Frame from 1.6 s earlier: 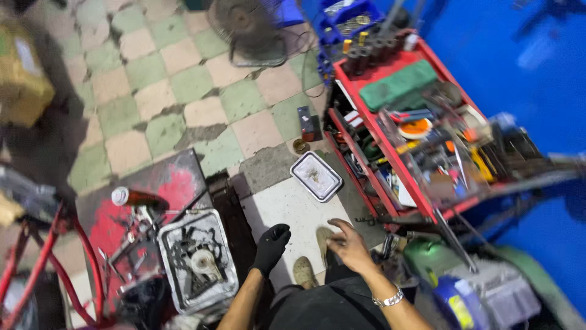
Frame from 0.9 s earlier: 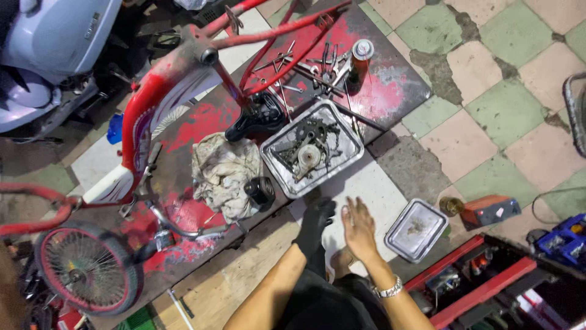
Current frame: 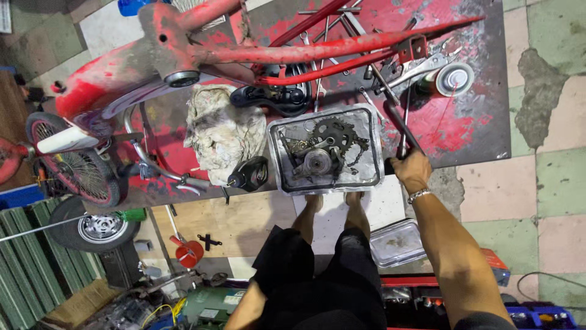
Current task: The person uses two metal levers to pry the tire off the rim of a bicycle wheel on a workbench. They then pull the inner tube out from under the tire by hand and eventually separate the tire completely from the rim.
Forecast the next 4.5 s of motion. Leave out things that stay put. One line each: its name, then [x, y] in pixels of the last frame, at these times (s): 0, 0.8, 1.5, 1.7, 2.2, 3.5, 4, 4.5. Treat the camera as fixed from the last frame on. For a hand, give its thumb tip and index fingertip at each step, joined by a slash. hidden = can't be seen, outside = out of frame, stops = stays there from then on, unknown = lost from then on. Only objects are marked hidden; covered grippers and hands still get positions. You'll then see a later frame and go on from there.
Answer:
long black-handled screwdriver: [404, 133] [423, 115] [303, 283] [281, 289] [221, 270] [101, 313] [99, 327] outside
left hand: [296, 241]/[297, 234] [336, 225]/[333, 219] [288, 272]/[296, 267] [266, 291]/[273, 287] [225, 307]/[230, 301] outside outside outside
right hand: [394, 159]/[407, 156] [420, 139]/[426, 138] [342, 291]/[351, 283] [321, 298]/[327, 283] [252, 273]/[260, 265] [130, 303]/[137, 299] [130, 314]/[136, 311] [121, 324]/[130, 319]

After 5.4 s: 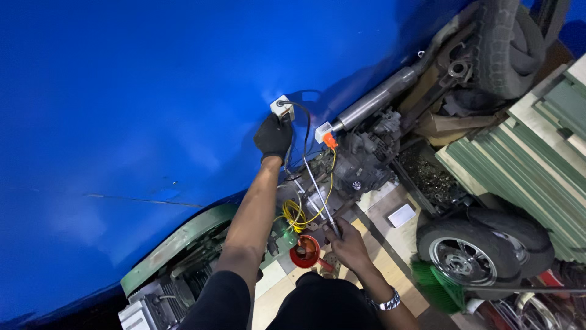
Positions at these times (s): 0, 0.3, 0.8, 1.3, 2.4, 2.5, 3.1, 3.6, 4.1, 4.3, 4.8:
long black-handled screwdriver: [322, 199] [335, 193] [469, 196] outside outside outside outside outside outside outside outside
left hand: [286, 116]/[279, 121] [287, 106]/[280, 109] [375, 165]/[365, 164] outside outside outside outside outside outside outside outside
right hand: [325, 227]/[328, 229] [340, 225]/[342, 220] [470, 240]/[469, 240] outside outside outside outside outside outside outside outside

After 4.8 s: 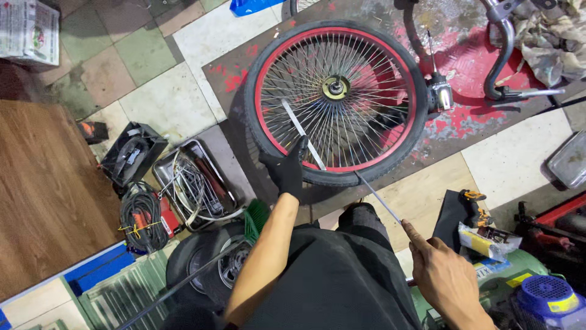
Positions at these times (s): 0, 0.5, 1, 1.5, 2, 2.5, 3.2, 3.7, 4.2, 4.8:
red-rimmed bicycle wheel with tire: [335, 103] [341, 105] [339, 94] [350, 104] [337, 102] [341, 94] [332, 98] [324, 100] stops
long black-handled screwdriver: [392, 213] [376, 221] [380, 211] [398, 216] [386, 210] [398, 185] [365, 137] [396, 183] [405, 215] [408, 209]
flat metal tire lever: [303, 135] [311, 134] [315, 126] [334, 132] [316, 138] [335, 136] [317, 133] [310, 117] stops
left hand: [304, 143]/[263, 153] [310, 143]/[265, 148] [293, 137]/[272, 143] [314, 142]/[264, 151] [283, 163]/[292, 146] [303, 157]/[299, 143] [300, 155]/[256, 163] [324, 186]/[327, 183] [347, 183]/[352, 178] [350, 180]/[352, 175]
right hand: [412, 249]/[405, 222] [387, 262]/[386, 238] [395, 252]/[393, 227] [410, 250]/[407, 227] [392, 244]/[394, 218] [423, 204]/[410, 193] [373, 122]/[378, 114] [417, 194]/[421, 196] [427, 248]/[422, 223] [431, 242]/[423, 219]

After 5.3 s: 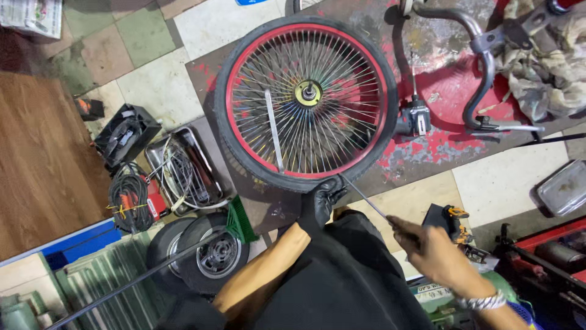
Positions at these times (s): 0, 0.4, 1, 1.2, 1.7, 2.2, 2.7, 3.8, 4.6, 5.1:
long black-handled screwdriver: [377, 209] [375, 167] [359, 135] [373, 127] [384, 201] [378, 205] [380, 196] [388, 152] [386, 200] [377, 206]
left hand: [330, 186]/[334, 181] [330, 181]/[336, 176] [320, 177]/[326, 173] [316, 178]/[320, 174] [324, 178]/[328, 175] [327, 178]/[333, 174] [330, 177]/[334, 172] [327, 175]/[332, 169] [330, 179]/[332, 176] [332, 181]/[335, 177]
right hand: [397, 239]/[393, 218] [406, 168]/[406, 167] [368, 105]/[380, 105] [408, 133]/[413, 130] [412, 237]/[408, 205] [401, 237]/[395, 212] [400, 226]/[396, 211] [415, 192]/[417, 175] [415, 236]/[404, 210] [401, 245]/[396, 226]

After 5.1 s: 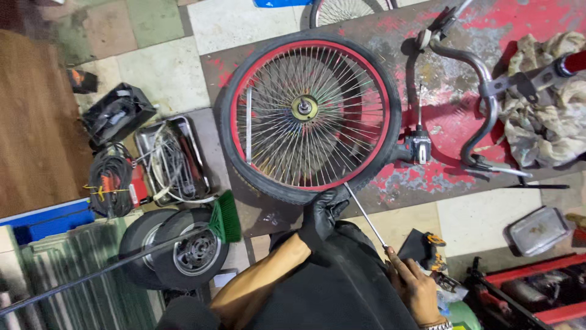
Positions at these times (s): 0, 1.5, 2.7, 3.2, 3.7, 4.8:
long black-handled screwdriver: [373, 226] [404, 187] [419, 160] [410, 173] stops
flat metal tire lever: [248, 126] [248, 126] hidden [370, 220] [355, 214] [327, 211]
left hand: [329, 195]/[332, 191] [282, 201]/[276, 198] [309, 182]/[306, 177] [316, 236]/[316, 222] [303, 200]/[301, 199] [308, 188]/[315, 187]
right hand: [391, 267]/[389, 248] [401, 211]/[396, 213] [402, 177]/[420, 176] [370, 232]/[373, 227] [358, 232]/[359, 219] [340, 225]/[342, 219]

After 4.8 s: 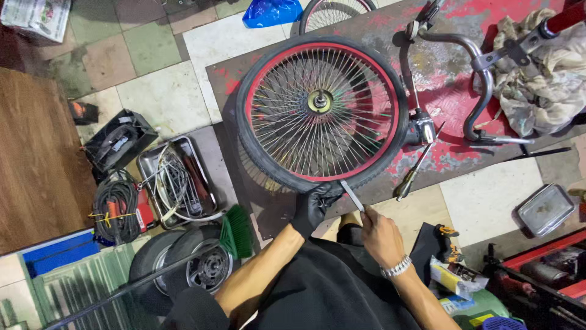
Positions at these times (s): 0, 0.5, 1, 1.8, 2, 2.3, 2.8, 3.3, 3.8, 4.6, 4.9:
flat metal tire lever: [353, 197] [368, 207] [364, 184] [399, 205] [388, 215] [374, 218] [366, 209] [369, 152] [393, 203] [366, 216] [354, 222]
left hand: [325, 187]/[332, 184] [322, 183]/[326, 181] [316, 183]/[323, 180] [332, 188]/[334, 186] [346, 191]/[352, 187] [337, 189]/[341, 185] [328, 188]/[332, 186] [320, 180]/[324, 179] [328, 185]/[332, 184] [327, 184]/[329, 180] [320, 186]/[323, 181]
right hand: [364, 216]/[364, 210] [380, 194]/[357, 193] [351, 182]/[351, 181] [398, 199]/[395, 202] [389, 212]/[387, 214] [374, 218]/[375, 219] [361, 206]/[366, 206] [377, 130]/[375, 151] [399, 196]/[391, 200] [365, 217]/[365, 215] [360, 217]/[355, 222]

